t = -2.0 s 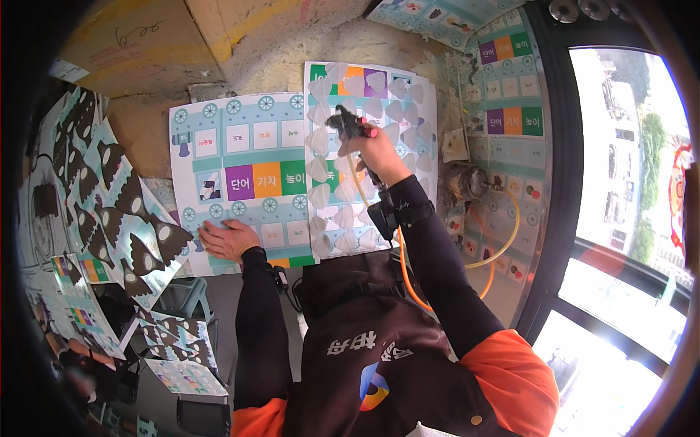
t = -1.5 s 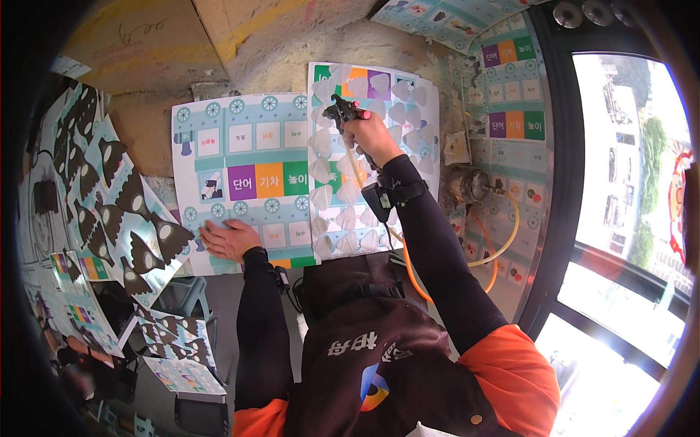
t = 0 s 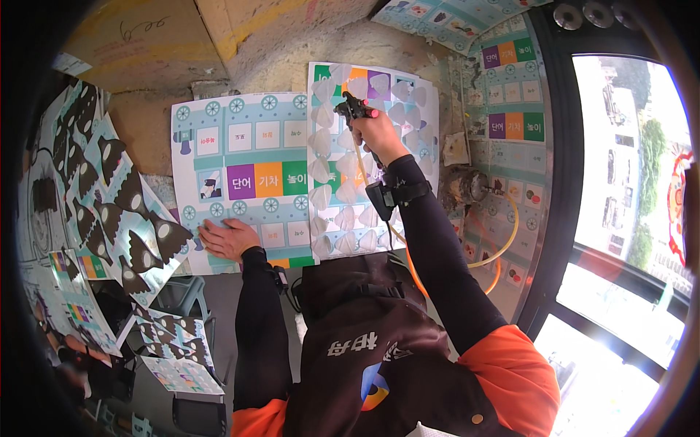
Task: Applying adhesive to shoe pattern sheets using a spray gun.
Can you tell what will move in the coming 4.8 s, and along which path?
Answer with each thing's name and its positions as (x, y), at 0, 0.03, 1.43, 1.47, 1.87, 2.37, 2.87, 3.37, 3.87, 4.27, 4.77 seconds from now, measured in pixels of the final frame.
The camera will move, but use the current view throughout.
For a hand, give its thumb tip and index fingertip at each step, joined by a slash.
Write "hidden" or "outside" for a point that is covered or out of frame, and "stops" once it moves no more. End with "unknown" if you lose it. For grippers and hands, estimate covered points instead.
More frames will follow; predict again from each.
black spray gun with red knobs: (355, 109) (354, 110) (374, 113) (374, 114) (372, 112) (377, 109) (383, 109) (380, 105) (406, 108) stops
right hand: (355, 124)/(357, 129) (355, 125)/(357, 131) (377, 128)/(378, 135) (377, 129)/(379, 137) (376, 127)/(373, 130) (379, 125)/(376, 127) (384, 126)/(382, 127) (377, 124)/(374, 126) (404, 127)/(398, 122) (404, 120)/(404, 128) (404, 121)/(401, 121)

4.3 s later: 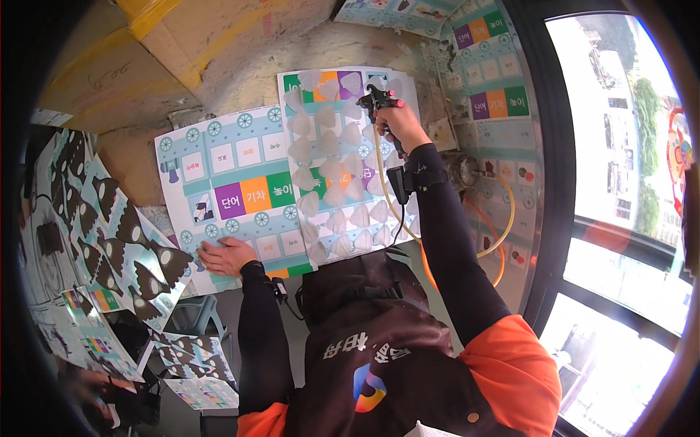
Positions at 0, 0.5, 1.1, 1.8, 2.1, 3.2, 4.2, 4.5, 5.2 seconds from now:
black spray gun with red knobs: (378, 101) (379, 99) (382, 102) (381, 100) (383, 106) (352, 84) (357, 78) stops
right hand: (380, 116)/(381, 124) (380, 116)/(378, 117) (384, 119)/(382, 121) (382, 114)/(383, 121) (385, 123)/(383, 124) (355, 98)/(356, 103) (358, 94)/(356, 97) stops

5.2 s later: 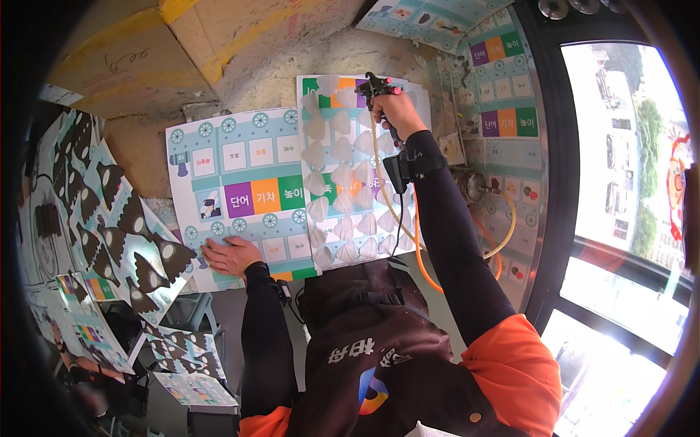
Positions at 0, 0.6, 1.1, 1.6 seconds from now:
black spray gun with red knobs: (376, 87) (358, 76) (351, 78) (358, 74)
right hand: (377, 103)/(376, 111) (358, 92)/(357, 98) (354, 94)/(355, 102) (358, 90)/(359, 96)

